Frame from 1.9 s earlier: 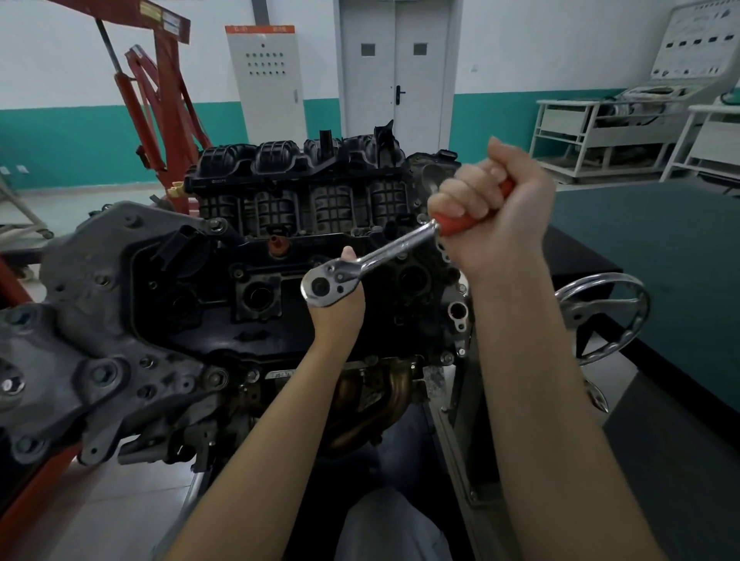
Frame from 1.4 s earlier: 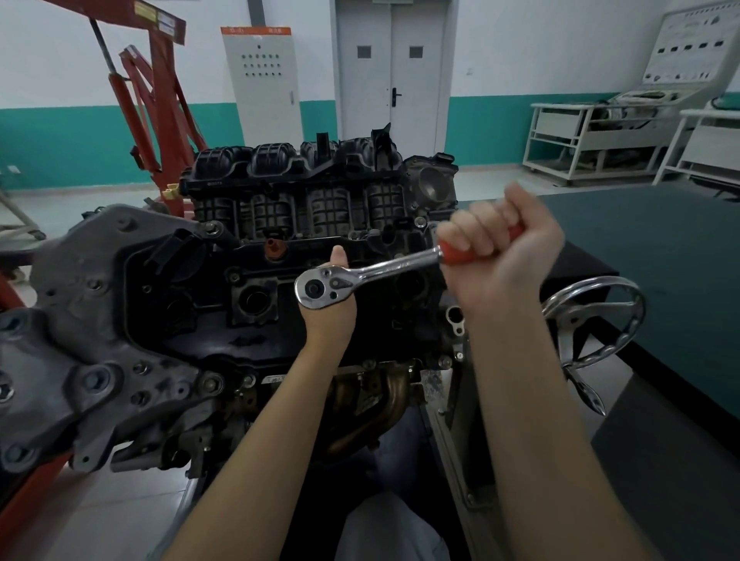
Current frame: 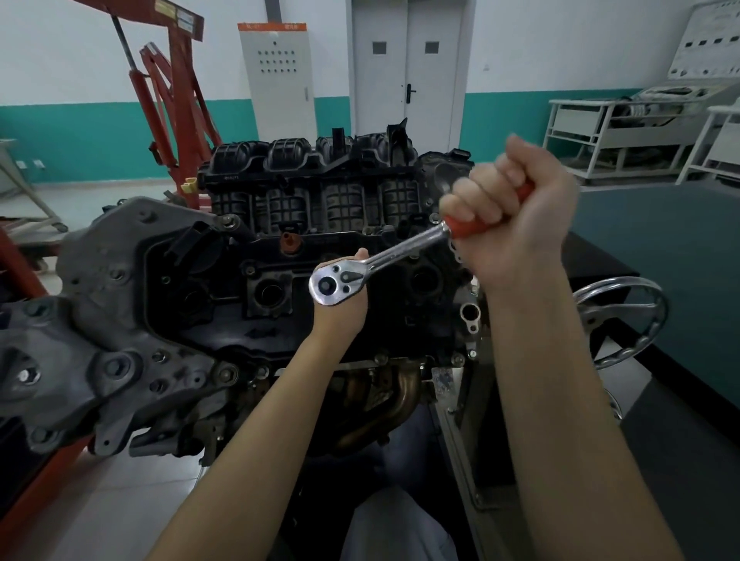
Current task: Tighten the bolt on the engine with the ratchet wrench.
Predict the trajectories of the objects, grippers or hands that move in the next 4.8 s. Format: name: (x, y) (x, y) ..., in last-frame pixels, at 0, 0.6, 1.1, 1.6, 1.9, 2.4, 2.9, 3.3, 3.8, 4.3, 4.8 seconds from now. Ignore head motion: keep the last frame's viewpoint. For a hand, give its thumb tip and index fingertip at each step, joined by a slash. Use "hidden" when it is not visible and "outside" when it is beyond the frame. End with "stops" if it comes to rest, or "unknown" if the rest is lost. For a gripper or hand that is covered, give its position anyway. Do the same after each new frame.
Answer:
chrome ratchet wrench with red handle: (421, 241) (435, 277) (446, 303) (432, 225) (437, 308) (426, 251) (429, 239) (426, 306) (429, 258) (421, 231) (432, 271)
left hand: (361, 258)/(365, 285) (367, 260)/(366, 293) (373, 263)/(365, 292) (381, 261)/(379, 286) (371, 252)/(357, 289) (375, 258)/(357, 287) (380, 252)/(372, 284) (370, 249)/(354, 287) (376, 253)/(357, 286) (381, 254)/(382, 283) (373, 258)/(360, 286)
right hand: (499, 147)/(520, 185) (541, 215)/(552, 264) (560, 258)/(561, 304) (490, 125)/(519, 158) (558, 279)/(557, 325) (511, 159)/(529, 200) (507, 145)/(534, 181) (548, 278)/(548, 322) (517, 178)/(535, 216) (491, 133)/(516, 163) (540, 214)/(555, 261)

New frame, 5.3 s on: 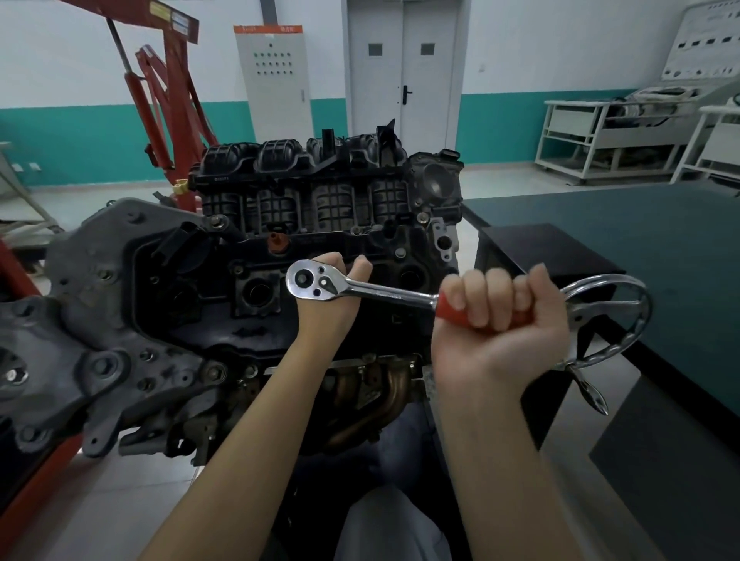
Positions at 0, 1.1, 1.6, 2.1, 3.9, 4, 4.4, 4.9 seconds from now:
chrome ratchet wrench with red handle: (408, 298) (404, 228) (409, 259) (410, 308) (408, 234) (412, 258) (411, 252) (405, 306)
right hand: (520, 263)/(521, 310) (473, 134)/(494, 164) (510, 192)/(523, 237) (526, 283)/(524, 333) (477, 144)/(500, 173) (497, 184)/(516, 224) (501, 174)/(518, 215) (520, 280)/(518, 328)

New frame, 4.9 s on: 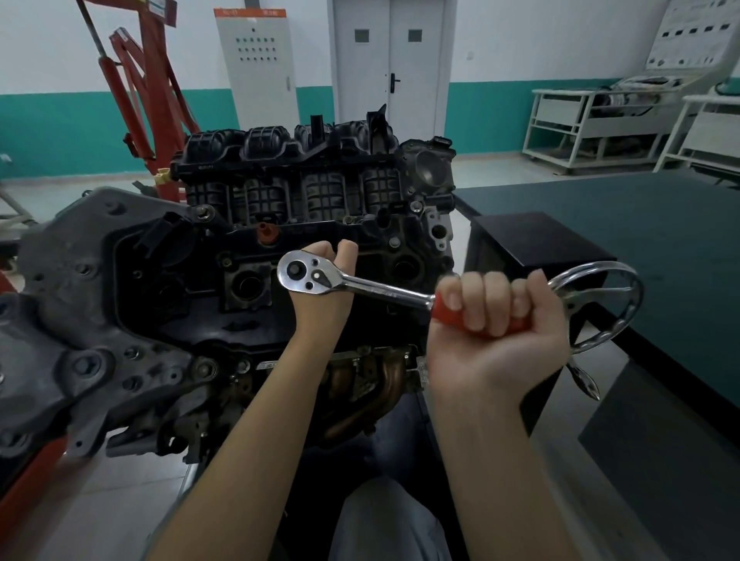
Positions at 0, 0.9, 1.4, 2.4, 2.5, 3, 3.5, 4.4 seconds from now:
chrome ratchet wrench with red handle: (402, 296) (404, 231) (407, 287) (405, 230) (408, 255) (404, 222) (412, 268) (405, 218)
left hand: (349, 252)/(324, 277) (360, 247)/(346, 281) (350, 251)/(336, 284) (358, 247)/(339, 276) (354, 244)/(331, 280) (358, 242)/(348, 276) (355, 239)/(336, 276) (366, 244)/(350, 279)
right hand: (521, 267)/(520, 316) (485, 136)/(506, 170) (524, 246)/(527, 294) (480, 130)/(505, 167) (505, 179)/(519, 224) (478, 119)/(503, 152) (526, 211)/(537, 259) (477, 113)/(504, 144)

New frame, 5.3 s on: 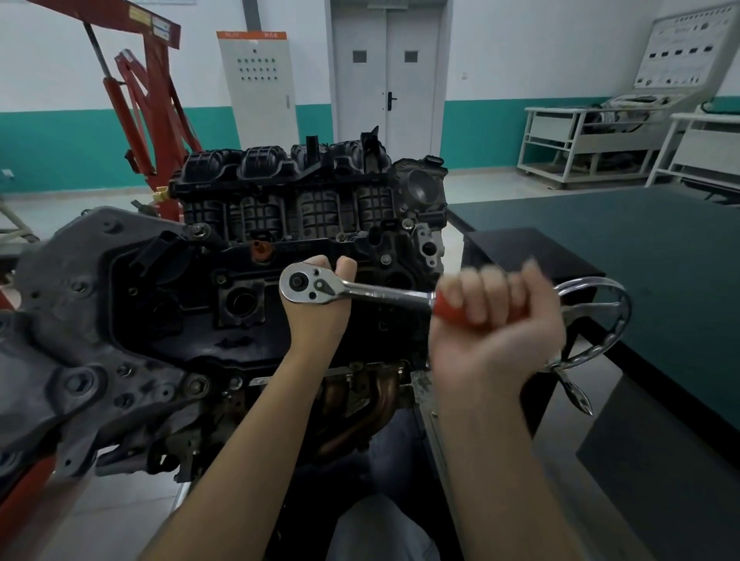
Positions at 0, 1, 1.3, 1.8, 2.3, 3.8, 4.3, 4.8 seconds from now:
chrome ratchet wrench with red handle: (404, 298) (398, 253) (391, 286) (387, 234) (397, 255) (386, 235) (390, 270) (394, 308)
left hand: (348, 262)/(323, 292) (349, 263)/(335, 293) (338, 261)/(316, 290) (347, 260)/(337, 292) (340, 257)/(333, 285) (348, 258)/(343, 288) (336, 261)/(324, 288) (345, 255)/(317, 291)
right hand: (513, 257)/(517, 300) (486, 170)/(506, 208) (497, 235)/(505, 279) (456, 134)/(480, 163) (483, 184)/(504, 221) (455, 141)/(477, 168) (488, 206)/(499, 247) (506, 286)/(504, 332)

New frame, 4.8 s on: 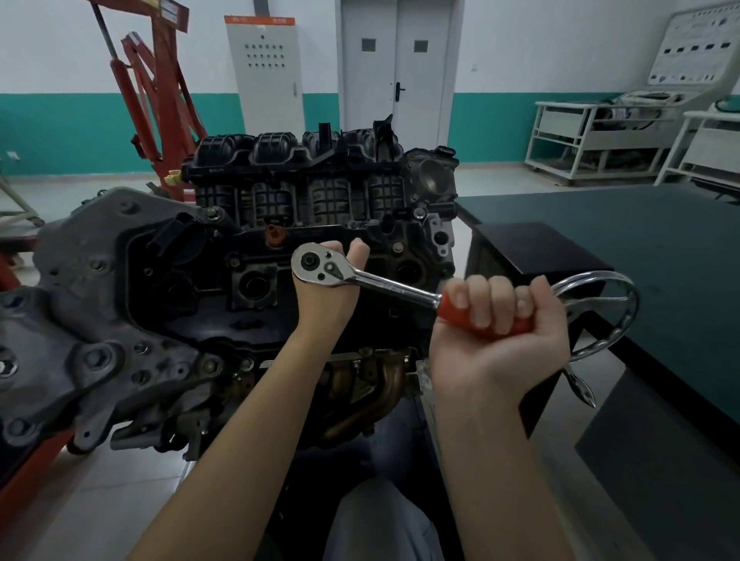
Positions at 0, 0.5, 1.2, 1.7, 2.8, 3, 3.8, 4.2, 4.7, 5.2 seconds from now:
chrome ratchet wrench with red handle: (410, 294) (406, 252) (406, 260) (405, 224) (411, 285) (410, 232) (408, 232) (490, 214) (509, 244) (488, 215)
left hand: (360, 242)/(333, 276) (360, 244)/(339, 275) (354, 248)/(333, 276) (361, 248)/(358, 276) (358, 246)/(335, 281) (373, 247)/(360, 281) (368, 247)/(355, 278) (410, 227)/(426, 240) (444, 245)/(432, 259) (442, 252)/(429, 256)
right hand: (524, 274)/(522, 317) (499, 183)/(516, 220) (505, 196)/(516, 240) (477, 131)/(503, 163) (528, 247)/(529, 296) (490, 146)/(512, 179) (490, 141)/(511, 173) (625, 121)/(653, 173) (622, 185)/(641, 221) (560, 104)/(602, 128)

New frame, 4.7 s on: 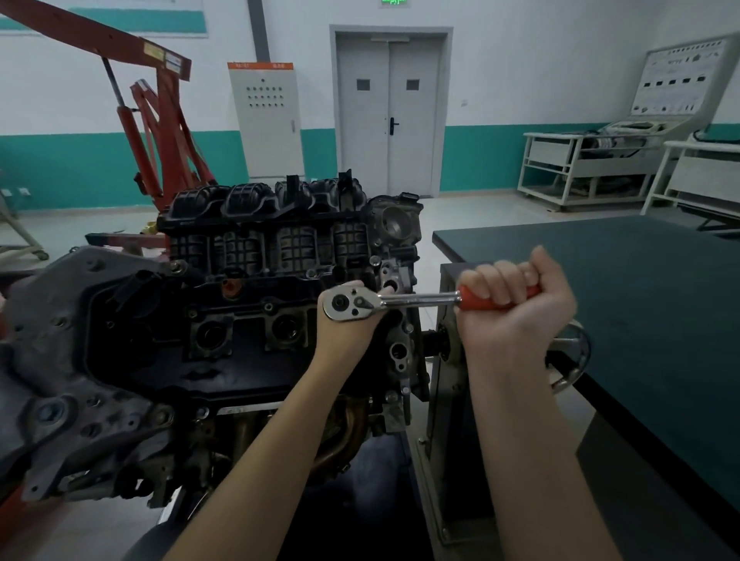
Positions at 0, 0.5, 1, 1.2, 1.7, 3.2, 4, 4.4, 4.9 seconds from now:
chrome ratchet wrench with red handle: (431, 300) (419, 270) (425, 300) (410, 266) (424, 298) (413, 276) (421, 291) (426, 307) (427, 342)
left hand: (384, 296)/(365, 312) (386, 301)/(377, 303) (372, 298)/(363, 324) (375, 298)/(371, 322) (379, 295)/(380, 316) (370, 294)/(367, 315) (371, 296)/(371, 320) (373, 294)/(367, 322) (381, 296)/(367, 331)
right hand: (522, 249)/(532, 286) (467, 177)/(496, 202) (508, 238)/(528, 279) (464, 176)/(494, 203) (508, 237)/(532, 276) (483, 201)/(503, 232) (498, 227)/(520, 258) (510, 255)/(531, 292) (530, 323)/(536, 367)

